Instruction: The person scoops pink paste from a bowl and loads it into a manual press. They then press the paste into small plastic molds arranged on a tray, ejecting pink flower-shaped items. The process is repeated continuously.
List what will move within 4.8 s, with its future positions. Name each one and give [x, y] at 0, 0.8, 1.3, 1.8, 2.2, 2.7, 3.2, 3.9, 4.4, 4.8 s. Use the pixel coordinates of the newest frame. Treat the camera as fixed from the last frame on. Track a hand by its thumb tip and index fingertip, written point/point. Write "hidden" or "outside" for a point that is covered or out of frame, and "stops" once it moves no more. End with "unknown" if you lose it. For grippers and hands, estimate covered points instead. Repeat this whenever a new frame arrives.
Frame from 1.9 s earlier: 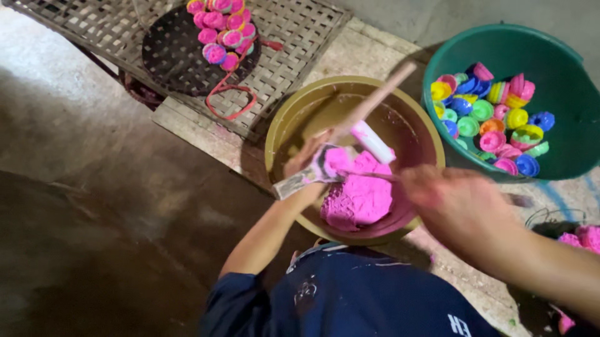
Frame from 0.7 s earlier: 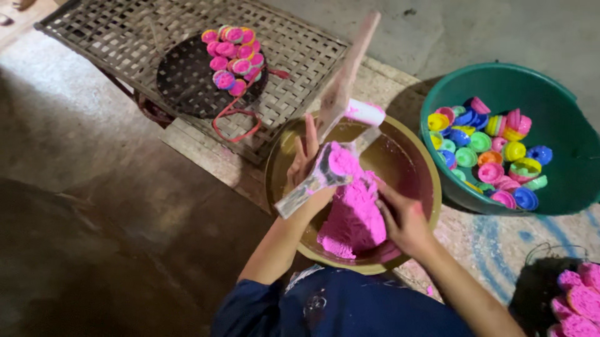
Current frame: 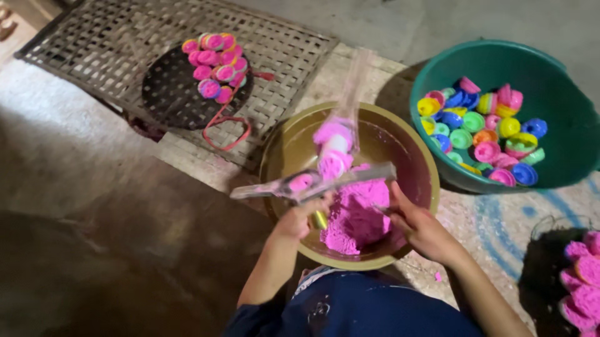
wooden hand press with brass barrel: [323, 168] [403, 211] [400, 222] [484, 248] outside outside outside outside outside outside
round tray stacked with paste-filled molds: [577, 284] [577, 284] [577, 284] [577, 284] [577, 284] [577, 284] [577, 284] outside outside outside
left hand: [325, 205]/[328, 197] [403, 244]/[400, 212] [413, 235]/[400, 203] [450, 276]/[459, 259] outside outside outside [566, 317]/[555, 288] [572, 266]/[575, 248] [572, 262]/[588, 246]
right hand: [394, 214]/[396, 179] [525, 270]/[523, 255] [436, 256]/[408, 231] outside outside outside outside outside outside outside

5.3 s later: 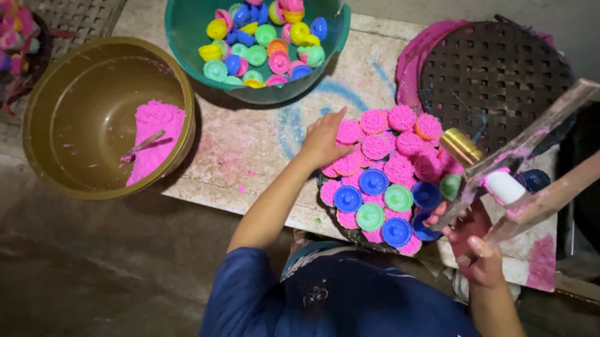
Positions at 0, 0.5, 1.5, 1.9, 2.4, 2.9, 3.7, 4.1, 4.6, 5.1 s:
wooden hand press with brass barrel: [502, 183] [499, 189] [401, 145] [387, 144] [387, 143] [390, 138] [406, 129] [421, 120] [363, 149] [349, 150]
round tray stacked with paste-filled molds: [388, 178] [385, 162] stops
left hand: [352, 149]/[343, 109] [353, 151]/[353, 113] [323, 89]/[343, 92] [319, 96]/[334, 100] [319, 94]/[336, 100] [322, 85]/[339, 91] [363, 125]/[380, 131] [355, 160]/[354, 128] [287, 102]/[303, 114] [280, 105]/[295, 121]
right hand: [472, 240]/[459, 193] [472, 245]/[458, 203] [447, 155]/[442, 190] [415, 156]/[430, 195] [412, 155]/[423, 191] [414, 150]/[424, 184] [437, 150]/[433, 171] [451, 143]/[442, 171] [396, 152]/[414, 184] [379, 157]/[389, 174]

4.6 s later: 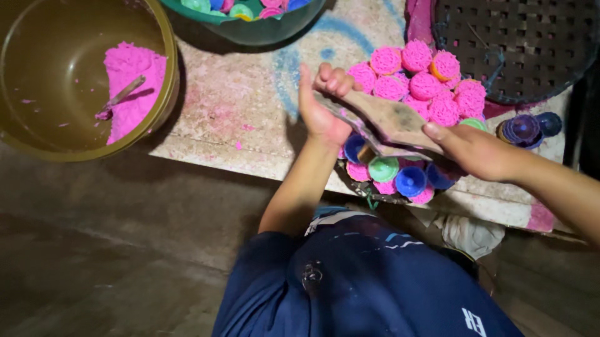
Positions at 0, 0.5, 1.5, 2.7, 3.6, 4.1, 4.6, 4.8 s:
wooden hand press with brass barrel: [392, 124] [375, 126] [385, 113] [187, 241] outside outside outside outside
left hand: [303, 68]/[323, 82] [293, 72]/[311, 91] [304, 64]/[321, 74] [164, 260]/[201, 221] outside outside outside outside
right hand: [428, 128]/[442, 162] [410, 135]/[417, 151] [425, 121]/[430, 136] [206, 250]/[211, 192] outside [76, 130]/[80, 122] [63, 137]/[75, 136] [70, 150]/[80, 147]

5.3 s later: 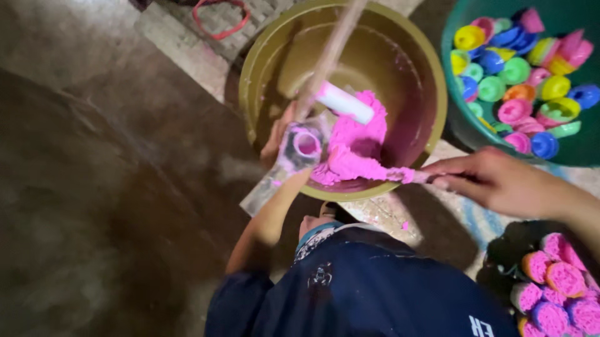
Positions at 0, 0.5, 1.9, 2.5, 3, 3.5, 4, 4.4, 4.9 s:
wooden hand press with brass barrel: [309, 126] [375, 153] [378, 144] [370, 146] [415, 140] outside outside outside outside
thin wooden spatula: [417, 176] [422, 168] [435, 171] [423, 177] [379, 154] [340, 134] stops
left hand: [329, 142]/[311, 107] [373, 163]/[380, 135] [377, 157]/[386, 130] [365, 144]/[365, 123] [393, 183]/[398, 171] outside outside outside outside
right hand: [435, 184]/[423, 176] [417, 180]/[405, 164] [425, 178]/[421, 163] [421, 186]/[416, 169] [499, 172]/[509, 100] outside outside outside outside

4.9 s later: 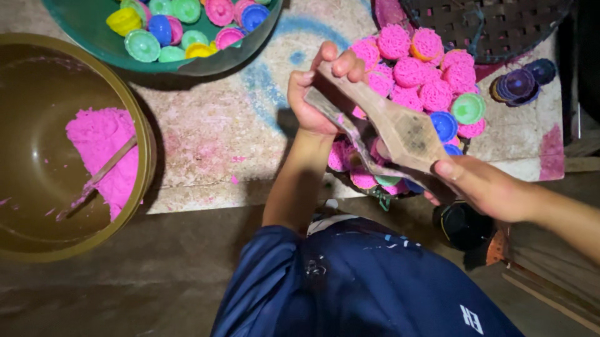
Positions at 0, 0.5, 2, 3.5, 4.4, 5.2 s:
wooden hand press with brass barrel: [394, 139] [426, 136] [460, 164] [455, 153] [475, 120] [446, 106]
left hand: [310, 77]/[330, 63] [342, 64]/[382, 76] [428, 49]/[443, 76] [430, 67]/[451, 90] [409, 14]/[439, 34] [382, 21]/[396, 45]
right hand: [445, 160]/[434, 190] [479, 169]/[437, 173] [489, 201]/[455, 206] [493, 193]/[465, 181] [515, 133]/[486, 170] [485, 121]/[481, 160]

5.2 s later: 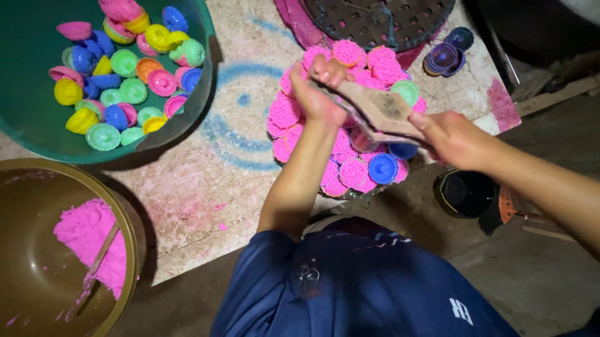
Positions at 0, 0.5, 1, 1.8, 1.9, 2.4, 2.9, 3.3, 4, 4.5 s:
wooden hand press with brass barrel: [380, 112] [378, 114] [395, 105] [465, 118] [474, 118] [489, 126] [483, 130] [479, 131] [459, 118] [180, 298]
left hand: [297, 59]/[317, 75] [297, 60]/[315, 74] [327, 78]/[359, 88] [344, 160]/[347, 152] [344, 159]/[347, 151] [361, 148]/[361, 142] [347, 164]/[350, 155] [345, 157]/[345, 152] [321, 164]/[334, 139] [112, 306]/[35, 267]
right hand: [417, 115]/[430, 148] [412, 113]/[423, 140] [432, 113]/[435, 136] [484, 158]/[444, 157] [490, 161]/[450, 158] [501, 168]/[463, 160] [494, 170]/[453, 166] [489, 170]/[450, 167] [470, 168]/[433, 163] [238, 312]/[233, 256]

